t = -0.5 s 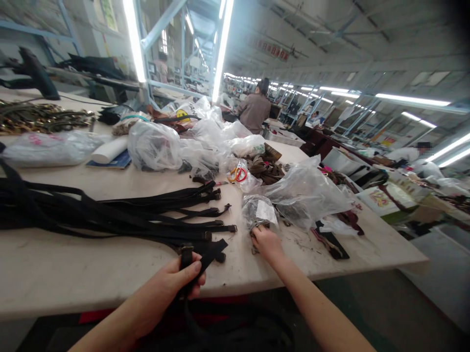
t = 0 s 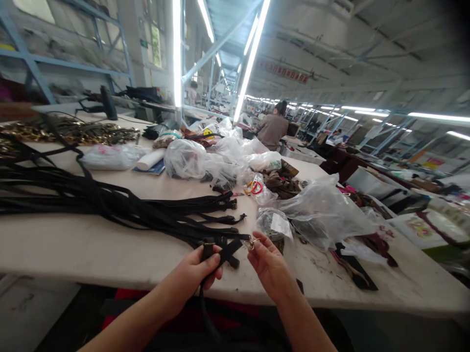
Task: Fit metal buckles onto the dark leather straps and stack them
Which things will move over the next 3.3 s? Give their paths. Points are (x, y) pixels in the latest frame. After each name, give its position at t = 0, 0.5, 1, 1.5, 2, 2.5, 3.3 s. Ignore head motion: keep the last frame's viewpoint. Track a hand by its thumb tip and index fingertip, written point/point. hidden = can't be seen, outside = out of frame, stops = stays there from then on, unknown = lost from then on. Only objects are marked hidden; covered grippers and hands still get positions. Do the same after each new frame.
dark strap with metal buckle: (206, 288) (198, 283) (203, 279) (220, 262) (219, 259) (224, 261) (231, 277)
small brass hook clasp: (251, 242) (230, 256) (218, 287) (265, 333) (265, 337) (273, 330) hidden
left hand: (221, 253)/(217, 255) (216, 260)/(210, 268) (219, 255)/(221, 259) (212, 260)/(222, 255) (209, 258)/(218, 257) (218, 267)/(222, 259) (236, 279)/(225, 279)
right hand: (256, 241)/(256, 235) (232, 254)/(235, 249) (229, 266)/(223, 263) (224, 261)/(221, 275) (226, 260)/(223, 273) (233, 254)/(226, 250) (248, 274)/(241, 264)

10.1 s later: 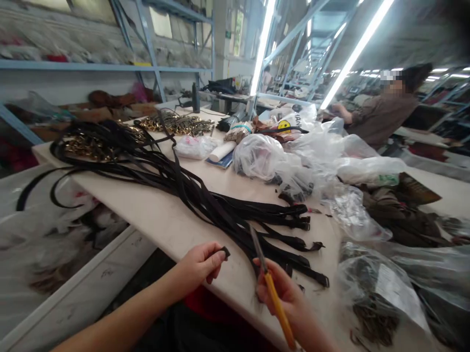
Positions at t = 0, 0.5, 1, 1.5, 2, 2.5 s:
dark strap with metal buckle: (223, 253) (219, 267) (216, 271) (219, 269) (220, 274) (220, 278)
yellow and red scissors: (269, 284) (246, 308) (246, 311) (248, 310) (249, 312) (251, 315)
left hand: (229, 254)/(224, 264) (222, 266)/(218, 278) (221, 273)/(219, 283) (225, 271)/(218, 285) (232, 279)/(224, 291) (229, 284)/(222, 297)
right hand: (259, 291)/(257, 263) (227, 341)/(233, 278) (230, 351)/(233, 280) (235, 325)/(236, 293) (235, 333)/(236, 289) (238, 335)/(237, 292)

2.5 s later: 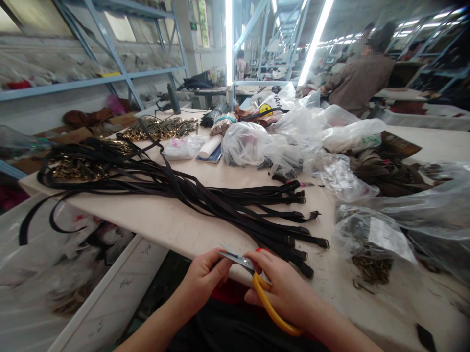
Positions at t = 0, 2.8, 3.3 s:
yellow and red scissors: (258, 282) (332, 176) (332, 176)
left hand: (232, 259)/(229, 272) (210, 268)/(216, 259) (279, 237)/(279, 234)

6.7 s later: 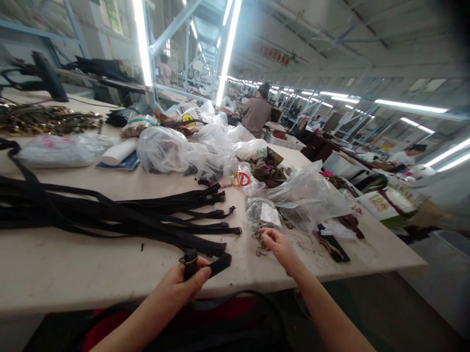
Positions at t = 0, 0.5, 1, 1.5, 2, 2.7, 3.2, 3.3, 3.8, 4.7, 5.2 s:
dark strap with metal buckle: (195, 284) (201, 280) (201, 278) (194, 266) (202, 264) (212, 275) (216, 293) (210, 286) (206, 282) (107, 280) outside
small brass hook clasp: (260, 233) (230, 261) (214, 271) hidden hidden hidden hidden hidden hidden hidden hidden
left hand: (215, 267)/(211, 272) (210, 273)/(209, 281) (211, 273)/(210, 284) (206, 263)/(212, 267) (204, 263)/(215, 249) (205, 277)/(200, 283) (215, 285)/(206, 286) (213, 284)/(205, 284) (213, 285)/(209, 289) unknown
right hand: (262, 233)/(261, 240) (233, 259)/(233, 256) (229, 264)/(215, 257) (239, 257)/(234, 259) (211, 267)/(209, 272) (223, 268)/(215, 272) (229, 283)/(218, 286) (221, 281)/(210, 281) (211, 280)/(207, 270) (291, 336)/(277, 316) unknown

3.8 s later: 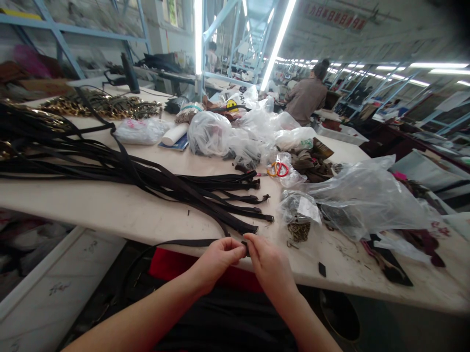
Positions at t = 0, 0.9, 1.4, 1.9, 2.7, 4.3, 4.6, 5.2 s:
dark strap with metal buckle: (242, 246) (171, 224) outside hidden hidden hidden hidden hidden
dark strap with metal buckle: hidden hidden hidden (204, 202) (251, 208) (248, 295) (251, 226) (263, 257)
right hand: (247, 246)/(243, 238) (320, 318)/(305, 298) unknown

